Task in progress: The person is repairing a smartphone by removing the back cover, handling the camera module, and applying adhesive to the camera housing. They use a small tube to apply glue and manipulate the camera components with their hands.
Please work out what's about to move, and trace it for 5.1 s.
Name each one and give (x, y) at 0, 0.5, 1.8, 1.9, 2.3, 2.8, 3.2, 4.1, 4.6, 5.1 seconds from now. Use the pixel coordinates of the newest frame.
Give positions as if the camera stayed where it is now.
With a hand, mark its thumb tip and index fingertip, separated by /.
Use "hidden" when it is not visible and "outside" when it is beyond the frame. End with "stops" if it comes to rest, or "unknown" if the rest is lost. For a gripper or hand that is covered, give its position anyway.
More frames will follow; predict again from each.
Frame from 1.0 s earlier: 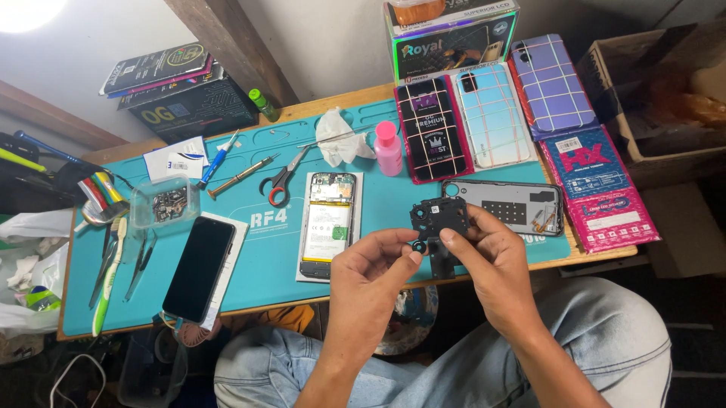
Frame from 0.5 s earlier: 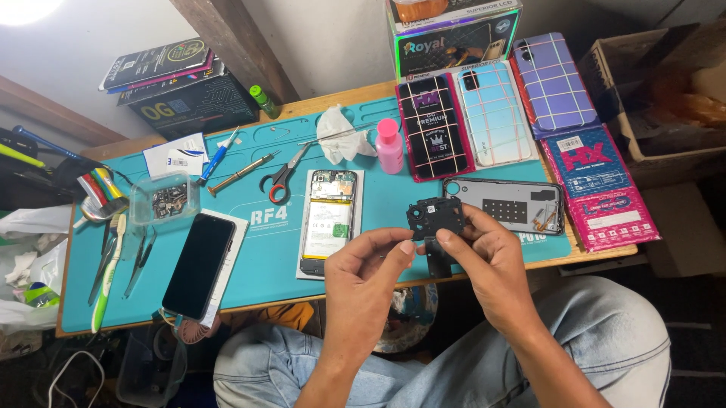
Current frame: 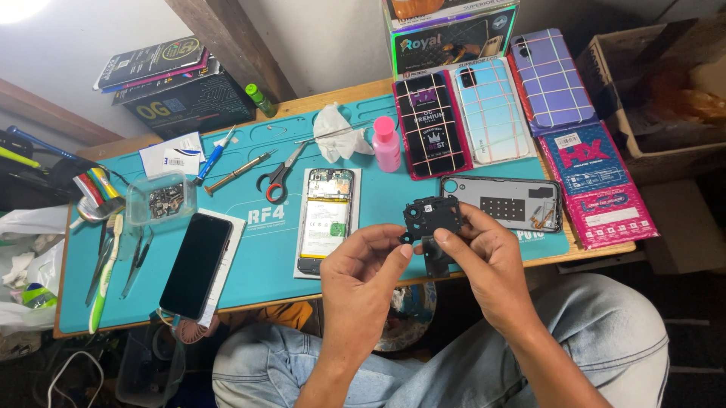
black plastic camera housing cover: (434, 219) (434, 220) (445, 232) (446, 232) (447, 234) (444, 233) (439, 231) (442, 227) (450, 216) (436, 228)
small round black camera lens piece: (406, 238) (405, 233) (420, 235) (422, 235) (421, 234) hidden hidden (421, 222) (430, 208) (423, 212)
left hand: (409, 247)/(406, 232) (407, 242)/(403, 228) (421, 241)/(421, 226) (423, 241)/(423, 227) (409, 237)/(418, 225) (415, 230)/(421, 226) (416, 227)/(417, 223) (401, 221)/(421, 219) (396, 219)/(410, 207) (410, 222)/(416, 218)
right hand: (438, 232)/(437, 202) (438, 232)/(430, 210) (430, 232)/(429, 219) (431, 232)/(431, 221) (432, 233)/(431, 224) (429, 234)/(431, 217) (427, 234)/(429, 213) (432, 229)/(432, 208) (447, 216)/(447, 200) (426, 229)/(426, 216)

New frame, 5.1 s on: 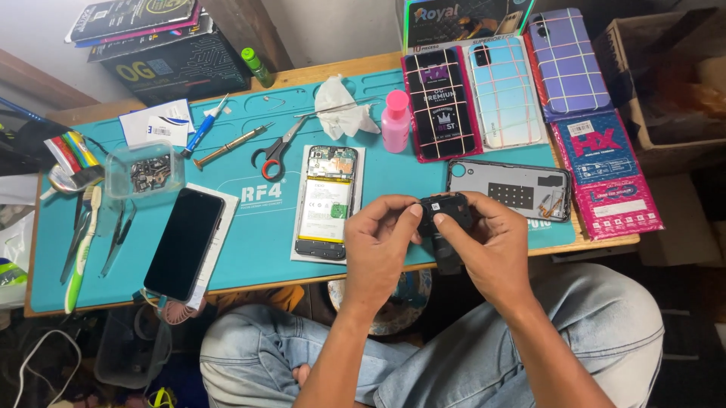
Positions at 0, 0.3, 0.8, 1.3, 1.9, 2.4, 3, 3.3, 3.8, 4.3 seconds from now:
black plastic camera housing cover: (445, 214) (443, 215) (441, 212) (432, 214) (449, 213) (449, 210) (456, 200) (455, 199) (446, 209) (436, 202)
thin metal tweezers: (331, 110) (331, 110) (331, 110) (331, 110) (331, 110) (331, 110) (325, 110) (324, 109) (143, 160) (75, 239)
left hand: (418, 207)/(423, 203) (416, 209)/(423, 205) (407, 209)/(415, 191) (403, 206)/(410, 195) (409, 215)/(418, 209) (415, 218)/(417, 218) (294, 114)/(304, 103) (279, 111)/(288, 120) (128, 187)/(130, 188) (79, 254)/(76, 251)
right hand: (433, 214)/(435, 201) (432, 216)/(433, 207) (437, 212)/(448, 172) (428, 262)/(406, 209) (433, 226)/(438, 235) (438, 222)/(432, 226) (444, 213)/(431, 211) (443, 210)/(429, 214) (434, 215)/(453, 255) (417, 204)/(415, 211)

